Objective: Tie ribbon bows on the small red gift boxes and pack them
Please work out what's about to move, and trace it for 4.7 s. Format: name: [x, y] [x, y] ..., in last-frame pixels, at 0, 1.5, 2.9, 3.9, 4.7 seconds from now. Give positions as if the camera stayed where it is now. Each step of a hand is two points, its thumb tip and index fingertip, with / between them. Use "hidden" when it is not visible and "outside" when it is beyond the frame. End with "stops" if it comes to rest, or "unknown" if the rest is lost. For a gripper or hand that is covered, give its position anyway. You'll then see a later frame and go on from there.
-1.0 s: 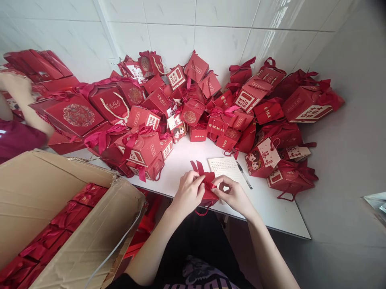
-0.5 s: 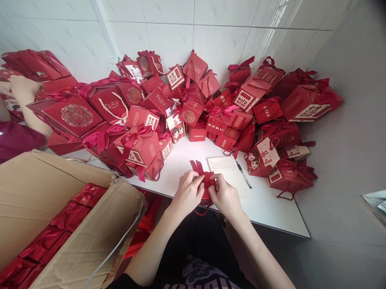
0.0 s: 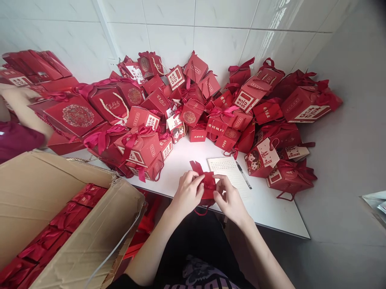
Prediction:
small red gift box with gold emblem and ribbon: [207, 188] [204, 189] [195, 184] [196, 186] [196, 190]
left hand: [201, 184]/[206, 176] [192, 186]/[190, 185] [179, 173]/[184, 172] [185, 183]/[186, 181] [185, 183]/[186, 181]
right hand: [215, 188]/[212, 181] [223, 180]/[222, 183] [207, 197]/[203, 217] [212, 188]/[211, 200] [216, 189]/[219, 199]

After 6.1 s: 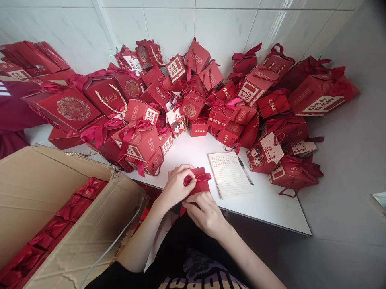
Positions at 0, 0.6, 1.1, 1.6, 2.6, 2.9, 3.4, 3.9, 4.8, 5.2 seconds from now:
left hand: [193, 179]/[194, 182] [191, 182]/[194, 183] [192, 182]/[194, 182] [193, 181]/[194, 182] [194, 181]/[195, 182] [183, 175]/[183, 168] [183, 177]/[181, 181] [180, 177]/[178, 179] [182, 179]/[192, 179] [187, 179]/[196, 181]
right hand: [189, 207]/[182, 205] [187, 211]/[182, 211] [188, 216]/[183, 217] [209, 210]/[200, 211] [214, 199]/[217, 215] [210, 169]/[217, 183] [203, 171]/[208, 181] [206, 171]/[210, 181] [200, 199]/[188, 193] [195, 210]/[188, 205]

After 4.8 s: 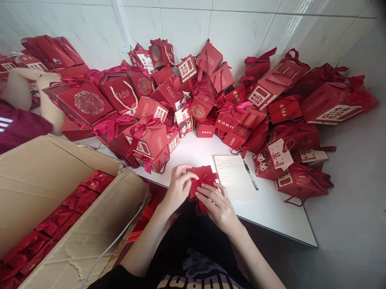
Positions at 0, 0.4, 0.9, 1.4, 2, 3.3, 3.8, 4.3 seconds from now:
small red gift box with gold emblem and ribbon: [202, 182] [203, 183] [203, 183] [202, 186] [207, 189] [219, 191] [227, 201] [232, 203]
left hand: [188, 178]/[198, 179] [193, 179]/[202, 181] [200, 183]/[201, 180] [192, 189]/[194, 169] [199, 182]/[195, 185] [214, 216]/[222, 223] [239, 280]/[258, 275] outside/[263, 280]
right hand: [206, 200]/[194, 193] [200, 210]/[194, 205] [215, 228]/[206, 220] [206, 200]/[212, 162] [209, 206]/[214, 167] [217, 214]/[254, 173] [222, 230]/[296, 199] [227, 226]/[303, 201]

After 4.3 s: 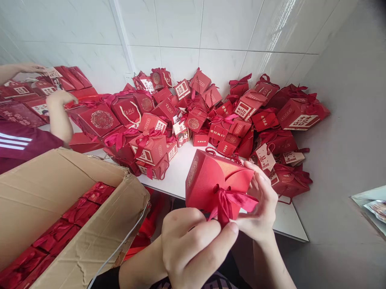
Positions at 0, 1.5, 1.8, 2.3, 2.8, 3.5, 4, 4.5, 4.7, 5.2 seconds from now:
small red gift box with gold emblem and ribbon: [217, 185] [222, 184] [221, 180] [220, 182] [218, 182] [217, 175] [224, 166] [161, 180] [152, 189] [149, 201]
left hand: [222, 233]/[235, 226] [184, 175]/[194, 166] [212, 199]/[214, 196] [221, 218]/[232, 218] [216, 211]/[226, 211] [178, 181]/[172, 191] unknown
right hand: [218, 209]/[259, 176] [218, 210]/[261, 174] [217, 208]/[258, 174] [219, 206]/[257, 173] [218, 207]/[249, 169] [231, 188]/[241, 157] [227, 164]/[213, 166] [167, 202]/[173, 159] [158, 211]/[161, 164] [161, 225]/[164, 173]

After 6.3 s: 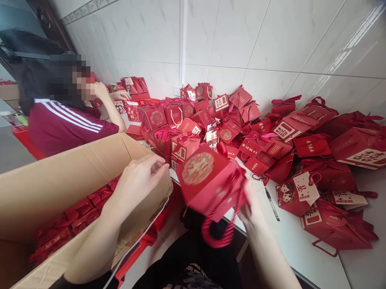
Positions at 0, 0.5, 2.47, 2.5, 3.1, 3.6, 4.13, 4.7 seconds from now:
small red gift box with gold emblem and ribbon: [210, 181] [183, 187] hidden hidden hidden hidden hidden hidden
black and clear pen: [272, 204] [272, 204] [272, 204] [272, 204] [272, 204] [275, 203] [262, 178] [266, 183]
left hand: [167, 166]/[165, 169] [132, 158]/[143, 161] unknown
right hand: [238, 181]/[224, 161] [199, 173]/[179, 179] unknown

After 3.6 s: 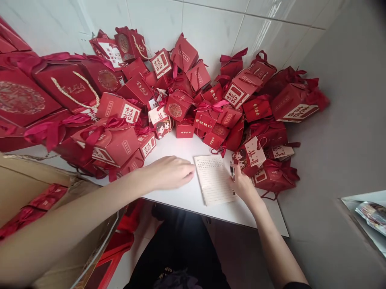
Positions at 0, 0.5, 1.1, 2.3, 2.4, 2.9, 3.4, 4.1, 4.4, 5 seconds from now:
small red gift box with white label and ribbon: [112, 145] [112, 145] [112, 145] [112, 145] [112, 145] [112, 145] [110, 149] [182, 187] [183, 186] [184, 198]
black and clear pen: [233, 177] [219, 157] [223, 162] [221, 154] [214, 153] [236, 186] stops
left hand: [188, 174]/[184, 180] [206, 159]/[203, 157] [206, 160]/[203, 157] [206, 160]/[203, 158] [206, 161]/[203, 158] [184, 162]/[190, 159] [117, 147]/[80, 130] [159, 184]/[163, 185] [159, 190]/[154, 201] [146, 134]/[160, 144]
right hand: [232, 177]/[229, 167] [227, 151]/[215, 157] [208, 161]/[214, 170] [219, 156]/[220, 156] [221, 158]/[218, 153] [219, 161]/[215, 161] [218, 165]/[214, 165] [200, 172]/[197, 182] [204, 169]/[206, 173] [220, 129]/[225, 141]

